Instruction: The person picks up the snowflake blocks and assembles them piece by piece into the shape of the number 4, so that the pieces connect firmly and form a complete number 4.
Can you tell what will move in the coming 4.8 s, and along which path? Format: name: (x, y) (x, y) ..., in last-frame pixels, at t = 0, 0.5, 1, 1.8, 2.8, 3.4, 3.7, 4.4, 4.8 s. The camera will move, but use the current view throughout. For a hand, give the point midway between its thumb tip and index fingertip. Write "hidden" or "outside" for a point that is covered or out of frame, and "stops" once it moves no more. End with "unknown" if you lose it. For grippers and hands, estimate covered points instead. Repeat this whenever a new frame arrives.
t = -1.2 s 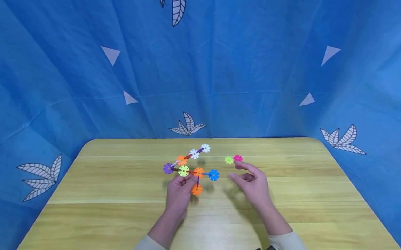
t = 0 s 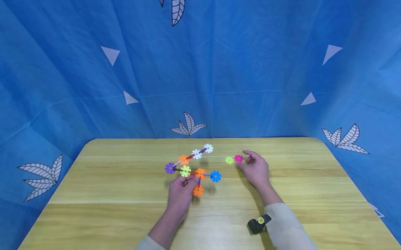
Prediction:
multicolored snowflake block assembly: (200, 174) (201, 174) (201, 174) (200, 174) (202, 174) (203, 175) (203, 176) (204, 179) (207, 182)
pink snowflake block: (239, 158) (239, 158) (238, 159) (237, 163) (228, 166) (217, 167) (213, 168) (211, 171) (211, 174)
right hand: (241, 157) (240, 156) (240, 158) (240, 162) (233, 166) (221, 167) (217, 167) (216, 170) (214, 171)

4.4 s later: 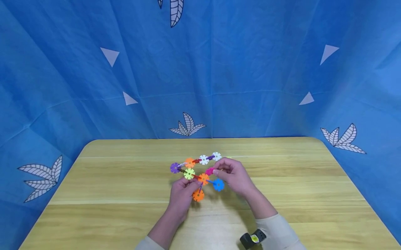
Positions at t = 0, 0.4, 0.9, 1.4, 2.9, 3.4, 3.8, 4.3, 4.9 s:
right hand: (215, 170) (213, 171) (212, 174) (211, 174) (229, 161) (229, 159) (229, 159) (229, 159) (230, 163)

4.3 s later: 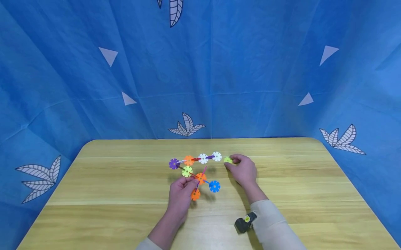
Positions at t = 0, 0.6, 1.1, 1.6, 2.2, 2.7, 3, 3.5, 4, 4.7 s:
lime green snowflake block: (228, 160) (227, 163) (225, 165) (227, 165) (225, 165) (217, 166) (212, 166) (211, 166) (212, 165) (211, 169)
right hand: (229, 159) (229, 163) (229, 166) (230, 167) (229, 167) (221, 166) (217, 166) (216, 165) (215, 164) (215, 168)

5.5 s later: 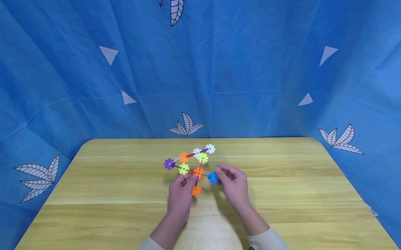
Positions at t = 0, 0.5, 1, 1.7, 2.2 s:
multicolored snowflake block assembly: (199, 173) (198, 171) (206, 171) (214, 173) (214, 178)
pink snowflake block: (200, 166) (200, 164) (207, 164) (214, 166) (213, 171)
lime green snowflake block: (203, 158) (201, 156) (208, 156) (214, 158) (213, 164)
left hand: (199, 174) (199, 173) (181, 169) (184, 173) (185, 178)
right hand: (217, 168) (213, 173) (220, 172) (229, 172) (229, 176)

